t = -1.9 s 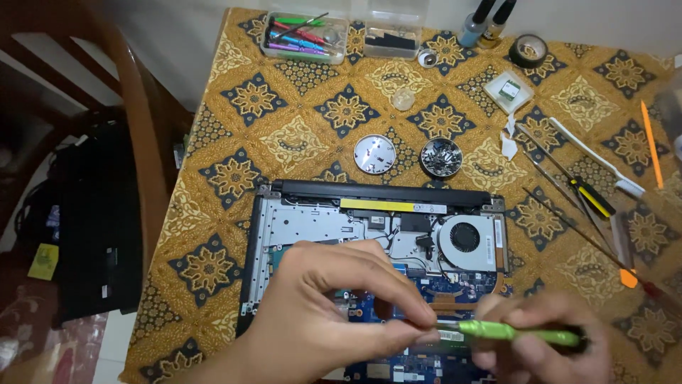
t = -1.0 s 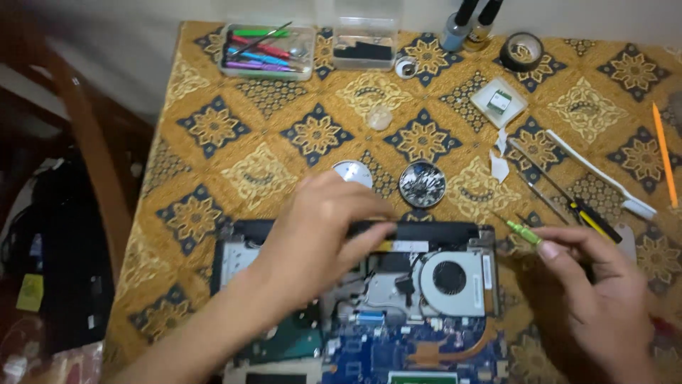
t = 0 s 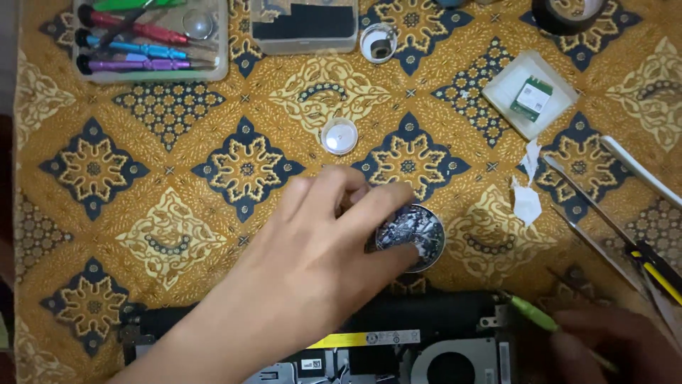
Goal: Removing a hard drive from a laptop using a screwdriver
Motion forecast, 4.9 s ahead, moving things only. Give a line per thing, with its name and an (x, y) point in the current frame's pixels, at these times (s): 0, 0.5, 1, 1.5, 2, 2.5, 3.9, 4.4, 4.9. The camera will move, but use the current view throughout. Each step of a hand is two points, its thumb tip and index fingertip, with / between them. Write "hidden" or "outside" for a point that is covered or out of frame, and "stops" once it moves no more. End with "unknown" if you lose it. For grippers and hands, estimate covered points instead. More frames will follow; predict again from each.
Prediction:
green precision screwdriver: (549, 323) (546, 320) (546, 319) (551, 316) outside outside outside outside outside
left hand: (403, 270)/(405, 241) (412, 257)/(384, 261) (422, 271)/(383, 270) (438, 256)/(420, 246) outside outside outside outside outside
right hand: (558, 336)/(561, 315) (558, 330)/(562, 311) (559, 325)/(563, 305) (561, 322)/(563, 307) outside/(506, 383) outside outside outside outside

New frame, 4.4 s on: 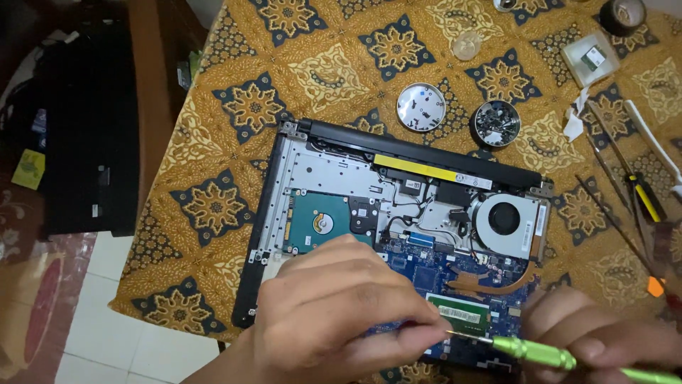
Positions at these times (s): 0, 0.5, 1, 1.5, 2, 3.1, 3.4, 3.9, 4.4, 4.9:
green precision screwdriver: (556, 358) (520, 351) (409, 296) (428, 283) (432, 280) (503, 277) (500, 281) (507, 279) (495, 272) (487, 267)
teal hard drive with metal bracket: (332, 222) (332, 222) (332, 222) (332, 222) (332, 222) (333, 228) (355, 230) (364, 253) (367, 246) (367, 245)
left hand: (450, 331)/(435, 314) (419, 325)/(407, 309) (355, 285)/(346, 278) (367, 274)/(364, 267) (380, 302)/(385, 234) (350, 251)/(370, 198) (381, 254)/(376, 186) (388, 244)/(395, 209) (391, 231)/(394, 203) (391, 233)/(392, 203)
right hand: (601, 381)/(581, 349) (531, 361)/(523, 338) (409, 309)/(398, 282) (427, 291)/(413, 268) (433, 286)/(417, 270) (510, 288)/(498, 262) (506, 291)/(499, 263) (500, 282)/(496, 254) (486, 277)/(487, 249) (480, 273)/(480, 246)

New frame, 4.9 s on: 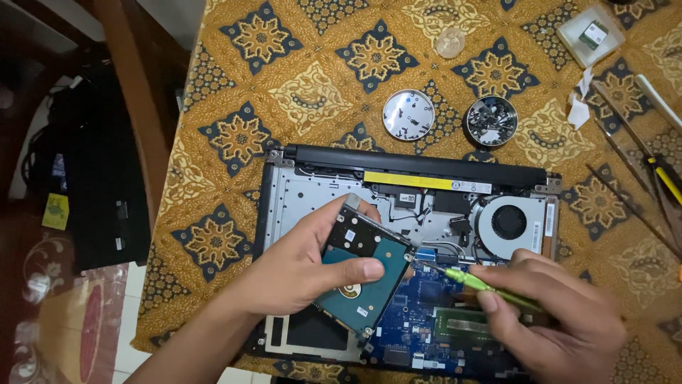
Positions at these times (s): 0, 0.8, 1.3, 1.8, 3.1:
green precision screwdriver: (486, 287) (463, 284) (467, 287) (475, 296) (465, 283)
teal hard drive with metal bracket: (360, 272) (360, 281) (353, 284) (361, 286) (363, 283)
left hand: (379, 262)/(379, 227) (384, 266)/(382, 236) (379, 265)/(395, 240) (381, 273)/(382, 222) (386, 282)/(379, 237)
right hand: (479, 293)/(477, 264) (473, 302)/(470, 281) outside/(466, 289) (471, 328)/(473, 285) (472, 292)/(474, 292)

